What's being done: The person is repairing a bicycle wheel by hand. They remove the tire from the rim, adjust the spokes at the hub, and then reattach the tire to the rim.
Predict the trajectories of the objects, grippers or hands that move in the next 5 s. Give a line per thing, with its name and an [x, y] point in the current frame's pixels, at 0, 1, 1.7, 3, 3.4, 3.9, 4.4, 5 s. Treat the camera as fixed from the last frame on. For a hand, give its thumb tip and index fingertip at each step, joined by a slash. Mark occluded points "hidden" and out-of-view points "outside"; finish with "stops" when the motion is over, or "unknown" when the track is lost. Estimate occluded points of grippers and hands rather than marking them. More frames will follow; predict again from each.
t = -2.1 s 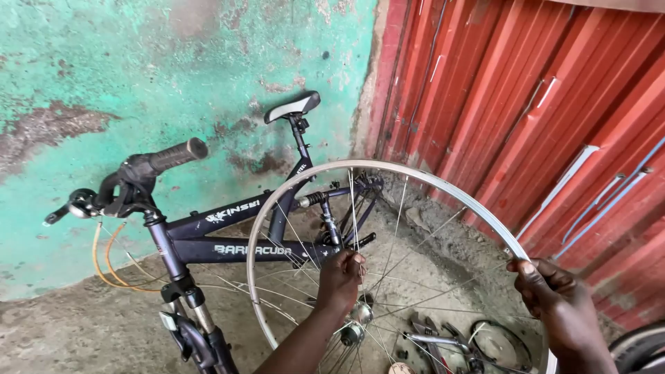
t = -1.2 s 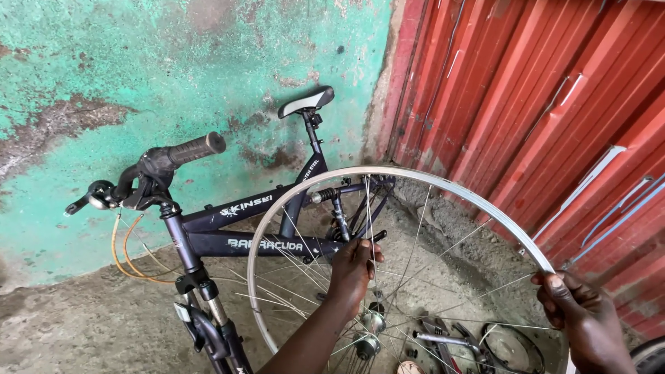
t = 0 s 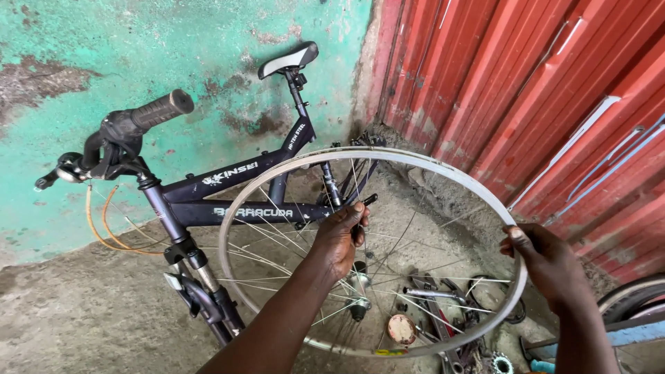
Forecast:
silver spoked bicycle wheel without tire: [372, 255] [391, 296] [379, 296] [374, 287] [373, 287] [379, 281] stops
left hand: [361, 206]/[366, 212] [394, 257]/[394, 262] [363, 217]/[399, 234] [375, 235]/[377, 244] [377, 243]/[382, 245] [383, 254]/[387, 262] [380, 255]/[383, 258] [380, 254]/[384, 254]
right hand: [512, 232]/[503, 235] [394, 253]/[382, 245] [391, 252]/[387, 272] [388, 252]/[384, 255] [386, 254]/[381, 259] [385, 265]/[385, 270] stops

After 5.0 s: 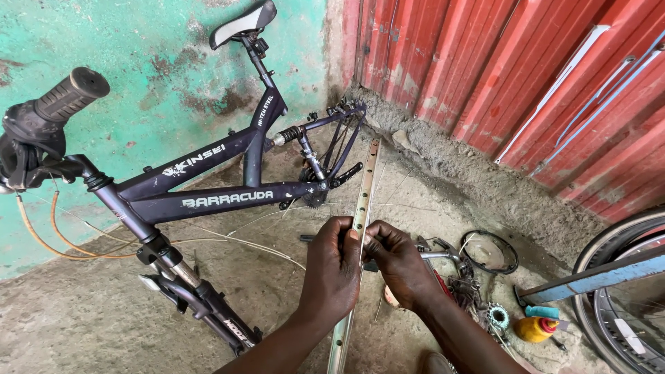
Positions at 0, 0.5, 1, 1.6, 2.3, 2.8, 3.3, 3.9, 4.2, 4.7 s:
silver spoked bicycle wheel without tire: [355, 260] [355, 260] [346, 289] [321, 272] [320, 245] [296, 216] [307, 242] [337, 259] [334, 263] [337, 257]
left hand: [353, 230]/[359, 229] [355, 231]/[358, 233] [341, 217]/[361, 243] [331, 212]/[335, 212] [324, 204]/[335, 197] [291, 201]/[301, 200] [310, 188]/[321, 182] [351, 207]/[370, 202] [355, 202]/[380, 208] [361, 207]/[379, 211]
right hand: [358, 239]/[360, 246] [360, 237]/[360, 246] [358, 218]/[358, 224] [395, 180]/[390, 181] [346, 342]/[348, 344] [324, 318]/[319, 319] [374, 300]/[376, 299] [381, 196]/[370, 185] [379, 189]/[372, 182] [369, 195]/[361, 190]

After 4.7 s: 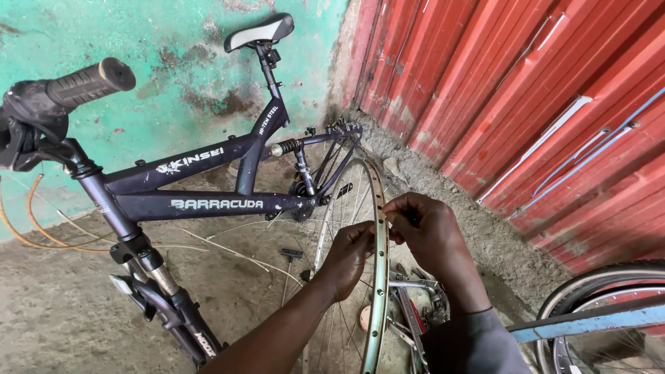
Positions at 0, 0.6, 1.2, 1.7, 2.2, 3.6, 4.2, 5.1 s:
silver spoked bicycle wheel without tire: [351, 270] [349, 269] [347, 273] [341, 271] [337, 267] [342, 285] [347, 292] [347, 294]
left hand: [375, 226]/[391, 232] [376, 229]/[391, 228] [381, 227]/[400, 232] [370, 220]/[389, 230] [362, 220]/[366, 222] [358, 255]/[347, 275] [366, 262]/[343, 277] [366, 261]/[344, 277]
right hand: [392, 217]/[385, 212] [389, 220]/[384, 214] [384, 223]/[383, 215] [386, 230]/[384, 227] [370, 262]/[354, 263] [393, 218]/[388, 215] [395, 231]/[389, 230] [393, 229]/[394, 230]

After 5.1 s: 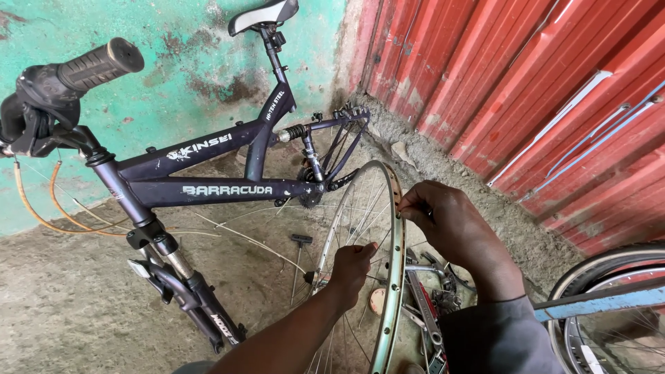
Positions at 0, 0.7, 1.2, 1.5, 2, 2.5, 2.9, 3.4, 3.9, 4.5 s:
left hand: [375, 244]/[354, 260] [376, 243]/[355, 260] [376, 243]/[353, 259] [376, 243]/[354, 259] [376, 243]/[354, 260] [377, 244]/[355, 260] [377, 243]/[354, 259] [377, 242]/[355, 259] [374, 239]/[354, 257] [360, 233]/[362, 256]
right hand: [404, 211]/[404, 211] [402, 212]/[405, 214] [400, 213]/[403, 211] [400, 213]/[408, 212] [406, 213]/[403, 213] [404, 212]/[409, 215] [406, 213]/[408, 215] [403, 212]/[407, 215] [402, 209]/[398, 213] [377, 223]/[390, 228]

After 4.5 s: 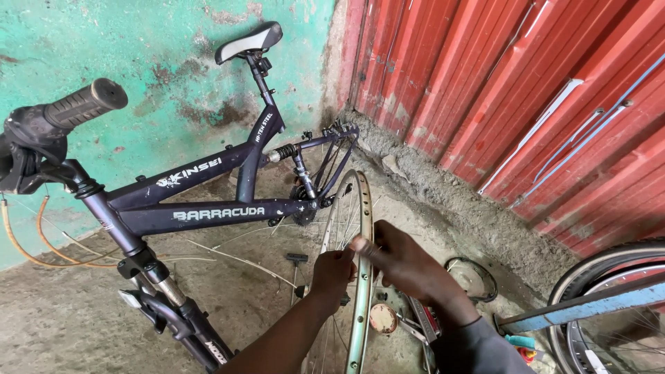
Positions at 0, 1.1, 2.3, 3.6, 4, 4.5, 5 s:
silver spoked bicycle wheel without tire: [341, 283] [380, 276] [430, 266] [402, 260] [393, 267] [351, 262] [347, 257]
right hand: [360, 239]/[376, 243] [388, 204]/[381, 209] [460, 188]/[468, 177] [458, 186]/[474, 174] [462, 189]/[477, 177] [450, 195]/[478, 180] [464, 212]/[473, 227]

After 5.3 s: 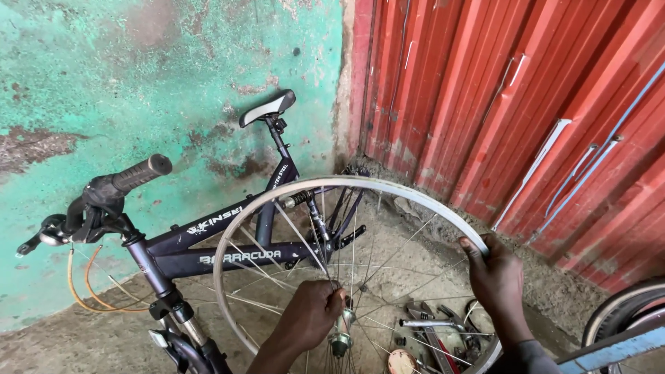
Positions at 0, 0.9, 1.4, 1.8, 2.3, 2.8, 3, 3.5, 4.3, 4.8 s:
silver spoked bicycle wheel without tire: [355, 286] [348, 286] [357, 284] [351, 286] [332, 274] [348, 284] [352, 293] [387, 302] [377, 310] [379, 308]
left hand: [346, 291]/[339, 315] [350, 272]/[352, 287] [343, 257]/[346, 278] [342, 260]/[345, 274] [331, 250]/[339, 266] [345, 259]/[341, 245] [347, 261]/[345, 262] [354, 327]/[352, 321] [343, 283]/[309, 251] [360, 292]/[355, 309]
right hand: [463, 242]/[474, 258] [341, 329]/[349, 316] [348, 301]/[347, 303] [380, 273]/[375, 268] [345, 319]/[345, 309] [343, 309]/[337, 315] [357, 290]/[352, 297] [383, 277]/[378, 279] stops

